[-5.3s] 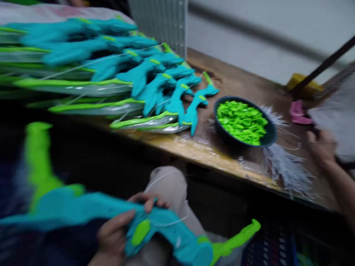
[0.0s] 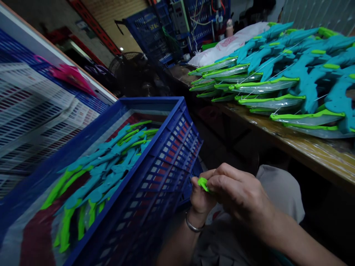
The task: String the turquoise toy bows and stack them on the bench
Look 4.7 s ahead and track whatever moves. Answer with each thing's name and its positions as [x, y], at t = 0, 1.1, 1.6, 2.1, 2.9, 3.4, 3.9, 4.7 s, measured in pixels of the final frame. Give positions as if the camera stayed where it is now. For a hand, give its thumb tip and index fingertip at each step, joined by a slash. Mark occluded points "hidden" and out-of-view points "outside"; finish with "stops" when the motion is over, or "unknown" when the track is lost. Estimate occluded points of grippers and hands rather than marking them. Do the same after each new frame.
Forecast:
turquoise toy bow with green tips: [272, 260] [255, 255] [254, 242] [229, 216] [239, 249] [244, 253] [239, 260] [244, 263]
white bowstring: hidden hidden hidden [276, 209] [224, 160] [313, 242] [226, 170] [222, 179]
left hand: [195, 177]/[210, 190] [188, 182]/[214, 194] [188, 178]/[216, 189] [205, 171]/[217, 170] [224, 168]/[228, 175] [226, 173]/[227, 180] [223, 176]/[226, 182] [220, 178]/[224, 184]
right hand: [211, 188]/[206, 194] [208, 192]/[207, 201] [205, 193]/[204, 198] [210, 176]/[204, 175] [236, 147]/[233, 154] [224, 171]/[225, 173] [226, 169]/[222, 166] [224, 179]/[226, 187]

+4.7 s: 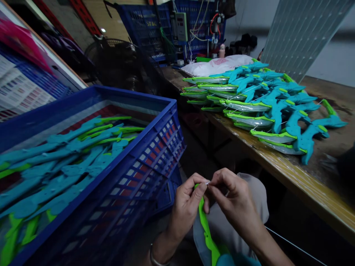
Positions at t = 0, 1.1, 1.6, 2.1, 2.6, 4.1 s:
turquoise toy bow with green tips: [226, 260] [227, 262] [229, 264] [230, 265] outside [270, 83]
white bowstring: [210, 183] [283, 235] [279, 228] [279, 229] [281, 232] [264, 64]
left hand: [207, 182]/[210, 189] [215, 182]/[212, 188] [215, 180]/[210, 192] [215, 178]/[212, 192] [217, 180]/[212, 189] [214, 65]/[224, 65]

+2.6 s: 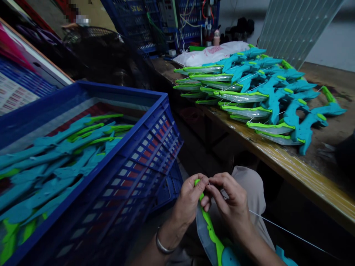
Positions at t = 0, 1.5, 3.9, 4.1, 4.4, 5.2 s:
turquoise toy bow with green tips: [230, 259] [267, 71] [269, 76] stops
turquoise toy bow with green tips: hidden hidden hidden hidden [304, 161] [248, 182]
white bowstring: [277, 227] [261, 47] hidden hidden hidden hidden
left hand: [211, 176]/[208, 185] [205, 51]/[216, 50] unknown

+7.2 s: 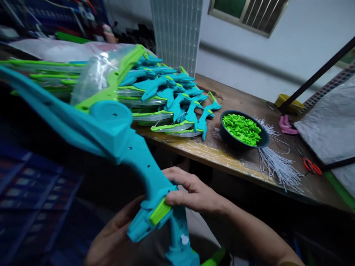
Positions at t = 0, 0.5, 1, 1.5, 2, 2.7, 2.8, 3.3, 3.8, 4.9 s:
turquoise toy bow with green tips: [158, 207] [156, 193] [155, 184] [168, 193] [166, 200] [167, 204] [166, 205] [164, 205] [166, 208] [166, 216]
small green plastic cap: hidden hidden hidden [174, 183] [164, 206] [165, 213] [165, 212] [162, 214] [162, 215] [166, 220]
right hand: [157, 205]/[153, 189] [233, 124]/[232, 126] unknown

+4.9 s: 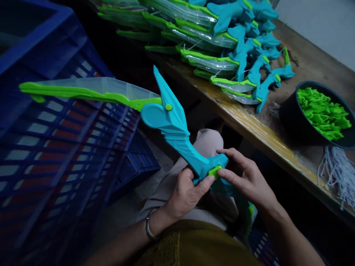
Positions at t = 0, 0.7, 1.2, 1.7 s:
turquoise toy bow with green tips: [215, 168] [213, 166] [208, 171] [202, 176]
white bowstring: hidden hidden [321, 163] [307, 155]
left hand: [213, 176]/[213, 172] [203, 161]/[204, 169] unknown
right hand: [218, 170]/[217, 154] [223, 177]/[219, 156] [318, 170]/[319, 177] [296, 168]/[295, 170]

